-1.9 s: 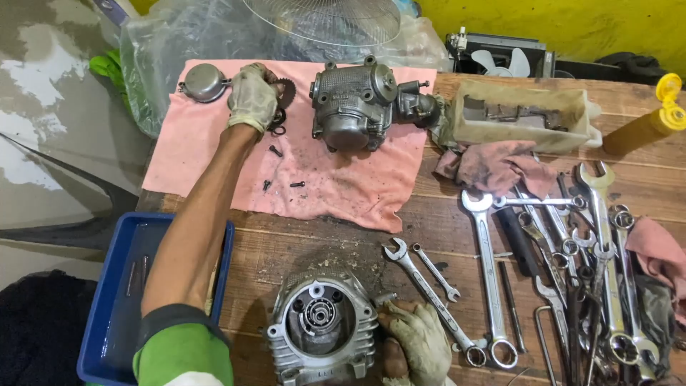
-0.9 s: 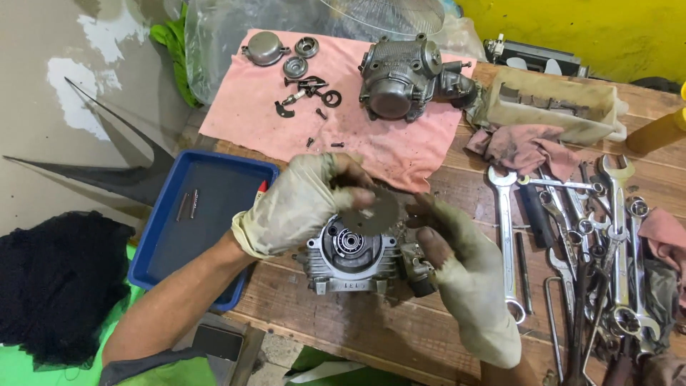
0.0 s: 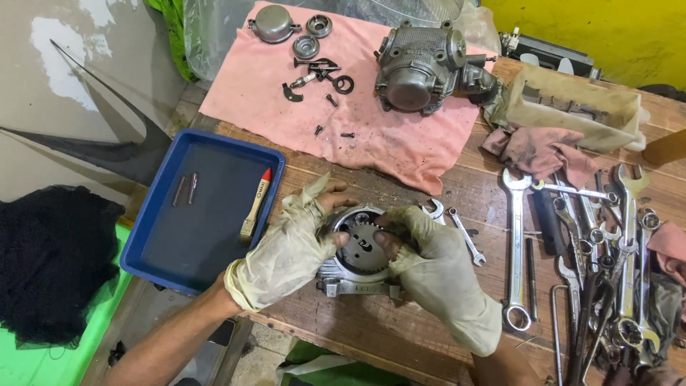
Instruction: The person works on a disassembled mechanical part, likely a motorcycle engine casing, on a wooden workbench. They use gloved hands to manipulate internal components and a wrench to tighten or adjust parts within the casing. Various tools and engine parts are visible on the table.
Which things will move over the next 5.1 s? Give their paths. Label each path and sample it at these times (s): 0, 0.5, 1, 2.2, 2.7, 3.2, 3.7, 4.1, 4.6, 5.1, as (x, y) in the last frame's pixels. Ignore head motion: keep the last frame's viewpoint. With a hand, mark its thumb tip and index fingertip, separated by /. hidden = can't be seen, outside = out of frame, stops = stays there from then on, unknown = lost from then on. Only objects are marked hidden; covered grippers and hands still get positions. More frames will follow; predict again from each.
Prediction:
left hand: (345, 236)/(356, 204) (341, 234)/(359, 200) (345, 236)/(358, 203) (349, 230)/(359, 202) (349, 236)/(347, 203) (320, 221)/(324, 189) (349, 249)/(361, 232) (355, 239)/(362, 231) (352, 250)/(351, 229) (368, 283)/(361, 220)
right hand: (378, 239)/(377, 231) (372, 236)/(371, 218) (361, 255)/(368, 238) (362, 259)/(375, 216) (375, 268)/(374, 223) (373, 262)/(375, 221) (370, 258)/(378, 233) (382, 240)/(373, 238) (382, 234)/(376, 216) (386, 244)/(390, 214)

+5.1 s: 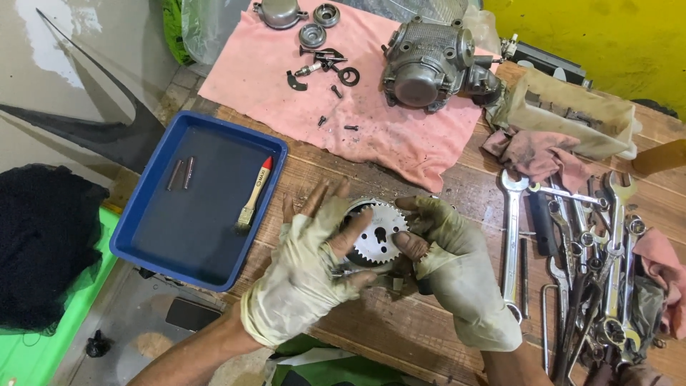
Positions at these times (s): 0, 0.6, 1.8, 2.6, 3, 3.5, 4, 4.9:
toothed metal cam sprocket: (379, 234) (386, 247) (364, 241) (365, 235) stops
left hand: (375, 274)/(372, 211) (371, 246)/(378, 216) (350, 237)/(358, 211) (349, 232)/(350, 195) (359, 233)/(363, 206) (355, 235)/(365, 208) (353, 234)/(364, 203) (349, 238)/(364, 204)
right hand: (395, 236)/(398, 207) (397, 231)/(393, 203) (383, 235)/(378, 219) (385, 242)/(379, 218) (386, 238)/(383, 216) (377, 245)/(380, 211) (378, 244)/(380, 207) (373, 259)/(379, 212)

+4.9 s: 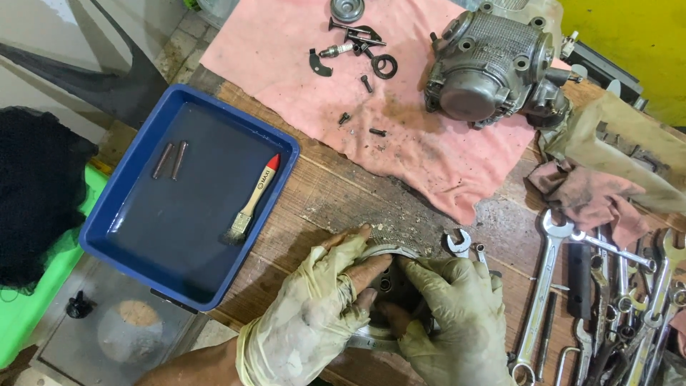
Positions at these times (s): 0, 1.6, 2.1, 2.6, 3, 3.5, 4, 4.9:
left hand: (363, 292)/(389, 255) (362, 275)/(374, 238) (361, 281)/(378, 236) (360, 280)/(375, 233) (357, 279)/(375, 233) (356, 280)/(373, 232) (357, 277)/(372, 232) (351, 284)/(373, 234)

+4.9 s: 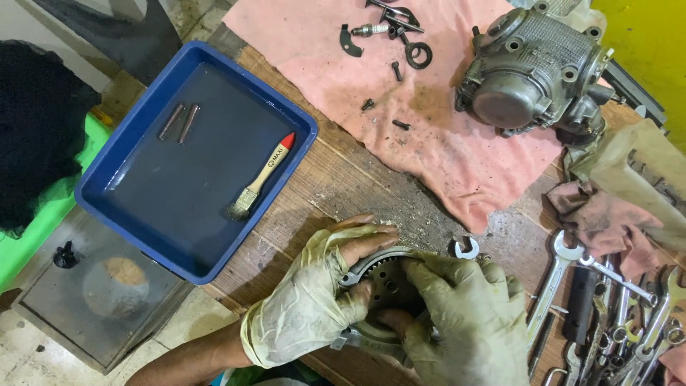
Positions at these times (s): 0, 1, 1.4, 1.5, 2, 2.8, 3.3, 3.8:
left hand: (363, 284)/(396, 236) (371, 283)/(386, 240) (365, 298)/(391, 265) (368, 301)/(385, 268) (374, 304)/(389, 258) (369, 312)/(391, 253) (370, 306)/(388, 257) (354, 304)/(385, 262)
right hand: (393, 324)/(408, 262) (412, 326)/(405, 270) (395, 316)/(416, 269) (394, 314)/(413, 270) (403, 320)/(413, 265) (402, 321)/(414, 268) (398, 317)/(420, 269) (395, 317)/(415, 279)

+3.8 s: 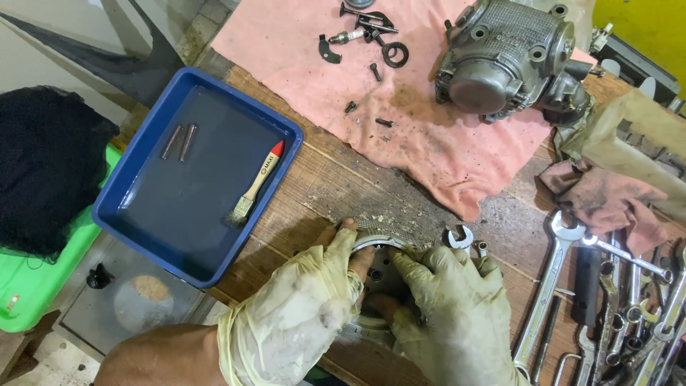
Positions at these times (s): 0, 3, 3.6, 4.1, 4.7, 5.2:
left hand: (342, 294)/(369, 252) (361, 304)/(364, 247) (365, 303)/(366, 246) (368, 307)/(370, 245) (361, 302)/(370, 248) (327, 276)/(350, 231)
right hand: (379, 303)/(394, 265) (395, 301)/(404, 263) (395, 300)/(406, 260) (401, 322)/(399, 260) (403, 301)/(399, 264) (401, 315)/(405, 262)

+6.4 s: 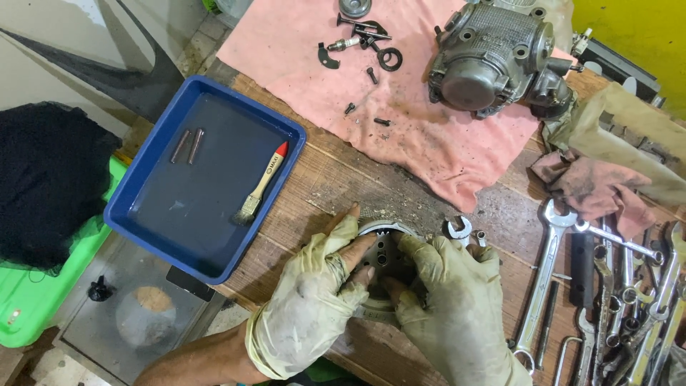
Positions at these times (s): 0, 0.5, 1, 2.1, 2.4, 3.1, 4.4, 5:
left hand: (369, 272)/(375, 232) (360, 278)/(374, 228) (357, 272)/(374, 228) (353, 279)/(373, 233) (354, 277)/(372, 234) (357, 245)/(366, 203) (371, 251)/(366, 252) (345, 279)/(374, 256)
right hand: (396, 287)/(402, 241) (398, 290)/(388, 233) (393, 283)/(389, 238) (393, 283)/(385, 237) (395, 272)/(374, 256) (401, 269)/(403, 266) (371, 299)/(406, 253) (375, 305)/(389, 262)

